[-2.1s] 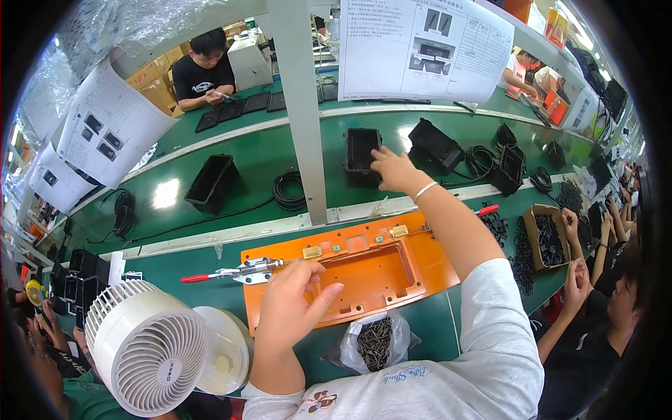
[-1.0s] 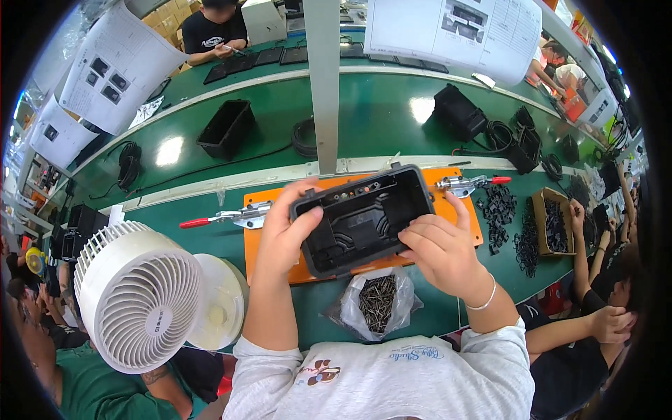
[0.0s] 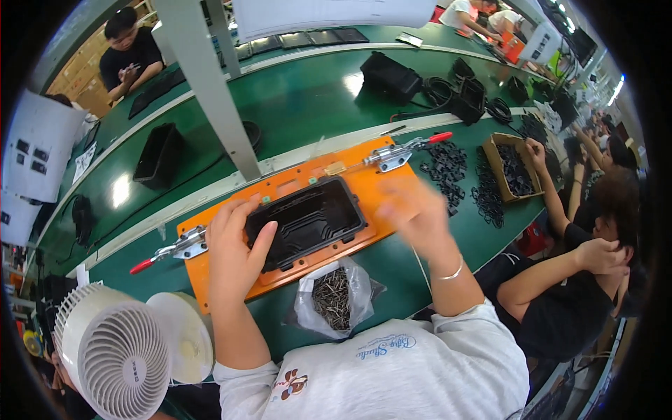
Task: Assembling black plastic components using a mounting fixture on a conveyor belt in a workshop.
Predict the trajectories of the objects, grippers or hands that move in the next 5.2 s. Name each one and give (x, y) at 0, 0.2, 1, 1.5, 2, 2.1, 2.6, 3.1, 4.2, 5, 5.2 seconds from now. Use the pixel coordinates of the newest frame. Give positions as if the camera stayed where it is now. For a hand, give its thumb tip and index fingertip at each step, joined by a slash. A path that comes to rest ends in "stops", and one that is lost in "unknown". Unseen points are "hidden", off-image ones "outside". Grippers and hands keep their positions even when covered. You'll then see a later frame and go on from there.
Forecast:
small black latch clip: hidden hidden hidden (320, 234) (317, 249) (318, 247) (295, 253) (275, 240) (253, 195) (264, 191) (261, 196)
small black latch clip: hidden hidden (461, 187) (327, 231) (324, 238) (324, 241) (315, 249) (322, 226) (324, 170) (329, 171) (322, 170)
left hand: (273, 224)/(258, 203) (292, 226)/(271, 200) (289, 226)/(270, 203) (318, 241)/(311, 224) (310, 246)/(316, 241) (312, 246)/(317, 239) (306, 252)/(307, 243) (279, 240)/(281, 230) (248, 197)/(249, 184) (258, 186)/(254, 185) (255, 198)/(253, 197)
right hand: (388, 205)/(391, 186) (445, 184)/(464, 172) (459, 176)/(460, 174) (335, 242)/(325, 234) (317, 213)/(322, 202) (311, 218)/(316, 209) (313, 227)/(313, 223) (332, 223)/(322, 204) (327, 170)/(327, 154) (331, 168)/(333, 159) (323, 166)/(325, 160)

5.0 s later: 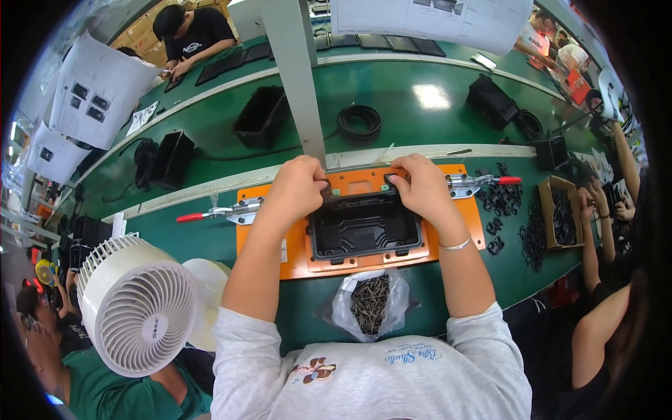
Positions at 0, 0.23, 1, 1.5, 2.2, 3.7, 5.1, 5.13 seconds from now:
left hand: (318, 180)/(315, 178) (314, 191)/(311, 189) (319, 186)/(319, 167) (316, 203)/(323, 187) (321, 217)/(320, 196) (352, 311)/(358, 304) (284, 226)/(296, 202) (285, 227)/(297, 202)
right hand: (392, 177)/(395, 168) (385, 173)/(387, 168) (387, 172)/(388, 167) (389, 177)/(387, 166) (386, 208)/(387, 180) (381, 313)/(377, 307) (402, 208)/(416, 168) (400, 211)/(416, 170)

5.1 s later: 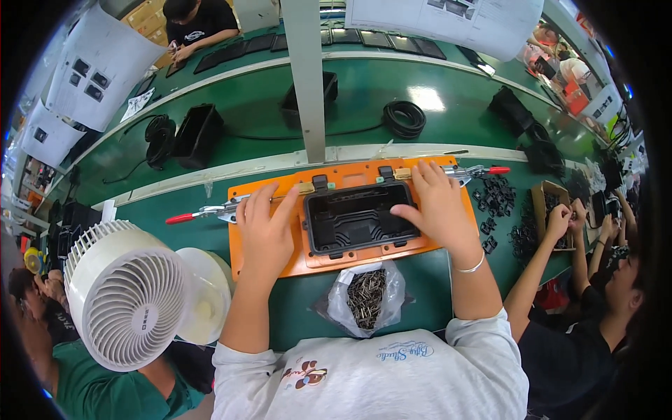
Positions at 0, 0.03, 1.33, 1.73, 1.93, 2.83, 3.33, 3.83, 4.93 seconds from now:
red-handled toggle clamp lever: (498, 170) (498, 170) (492, 150) (498, 164) (500, 170) stops
red-handled toggle clamp lever: (180, 218) (180, 218) (180, 218) (180, 218) (180, 218) (157, 197) (157, 193) (158, 193) (177, 217)
left hand: (282, 216)/(295, 191) (282, 217)/(297, 191) (393, 189)/(383, 167) (389, 187)/(379, 156) (343, 198)/(335, 174) (167, 175)/(154, 185) (159, 177)/(162, 182) (160, 177)/(164, 182) (312, 208)/(287, 214)
right hand: (401, 204)/(416, 164) (399, 207)/(417, 167) (494, 118)/(477, 130) (462, 137)/(455, 118) (517, 136)/(531, 126) (325, 203)/(319, 164) (325, 185)/(324, 171) (325, 189)/(329, 174) (331, 162)/(338, 151)

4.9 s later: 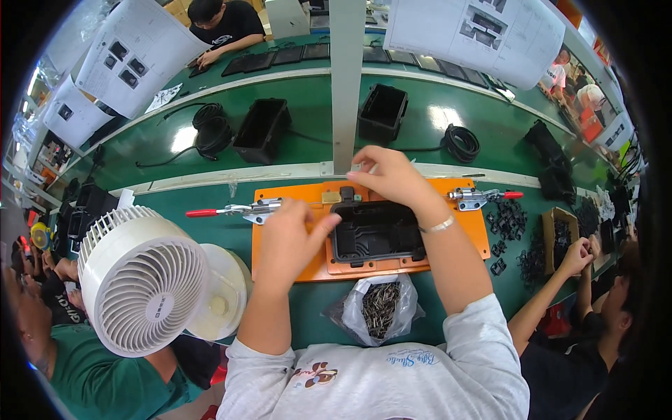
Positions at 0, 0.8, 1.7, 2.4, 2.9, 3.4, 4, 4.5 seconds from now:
black plastic housing: (376, 231) (379, 229) (425, 218) (480, 112) stops
black plastic housing: (382, 112) (382, 112) (382, 112) (382, 112) (398, 104) (393, 205) (381, 227) (384, 227)
left hand: (333, 219)/(308, 223) (373, 266)/(344, 275) (373, 256)/(345, 252) (370, 255)/(349, 238) (370, 260)/(350, 237) (341, 239)/(333, 219) (327, 242)/(320, 219) (342, 249)/(337, 225)
right hand: (353, 176)/(360, 167) (423, 208)/(419, 192) (470, 189)/(480, 193) (433, 141)/(433, 124) (415, 118)/(420, 116) (363, 254)/(372, 244) (390, 255)/(394, 231) (490, 222)/(499, 215)

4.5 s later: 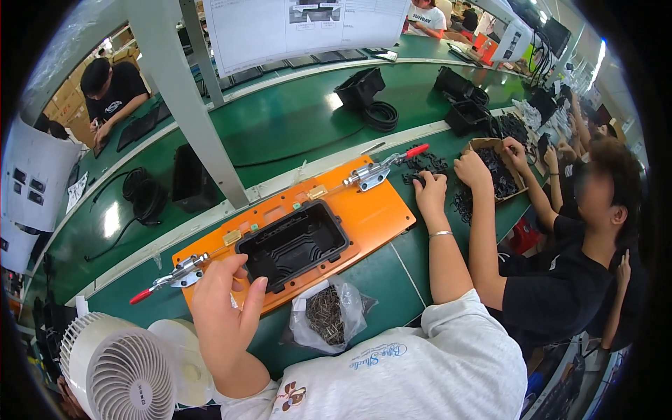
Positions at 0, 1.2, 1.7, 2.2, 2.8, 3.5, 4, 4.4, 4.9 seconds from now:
small black latch clip: hidden (305, 259) (295, 263) (274, 253) (204, 243) (267, 263) (257, 270) (255, 268) (249, 223)
small black latch clip: hidden (313, 247) (331, 236) (332, 210) (306, 192) (302, 196) stops
left hand: (257, 282)/(242, 262) (318, 267)/(301, 260) (302, 267)/(288, 260) (280, 260)/(269, 245) (208, 253)/(202, 231) (264, 270)/(262, 250) (254, 274)/(259, 252) (256, 275)/(239, 242) (264, 287)/(240, 278)
right hand: (413, 183)/(421, 172) (319, 222)/(290, 225) (329, 207)/(321, 227) (334, 206)/(326, 194) (306, 194)/(303, 186) (271, 250)/(259, 250) (266, 262)/(261, 257) (260, 257)/(263, 255) (252, 222)/(250, 216)

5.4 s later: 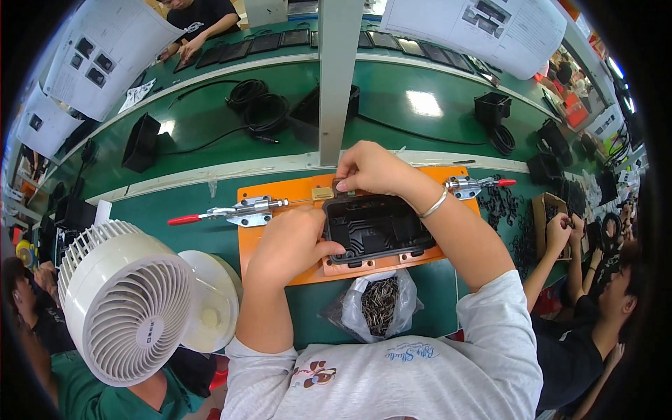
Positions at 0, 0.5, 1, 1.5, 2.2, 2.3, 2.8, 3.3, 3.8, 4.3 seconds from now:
black plastic housing: (377, 227) (374, 228) (370, 225) (363, 223) (378, 225) stops
small black latch clip: (339, 185) (335, 187) (331, 185) (325, 184) (337, 188) stops
small metal pin: hidden hidden hidden hidden hidden hidden (386, 299) (412, 181) (415, 184) hidden
left hand: (340, 254)/(311, 239) (336, 253)/(311, 239) (335, 248)/(309, 238) (334, 251)/(312, 246) (374, 307)/(374, 303) (373, 309)/(375, 305) (376, 303)/(378, 299) (302, 210)/(299, 206) (309, 199)/(309, 196) (320, 201)/(320, 184)
right hand: (339, 189)/(341, 181) (335, 193)/(341, 180) (340, 190)/(342, 180) (325, 185)/(334, 177) (386, 298)/(387, 293) (385, 306)/(384, 300) (392, 300)/(394, 296) (419, 189)/(417, 180) (424, 193)/(422, 181) (454, 177)/(466, 157)

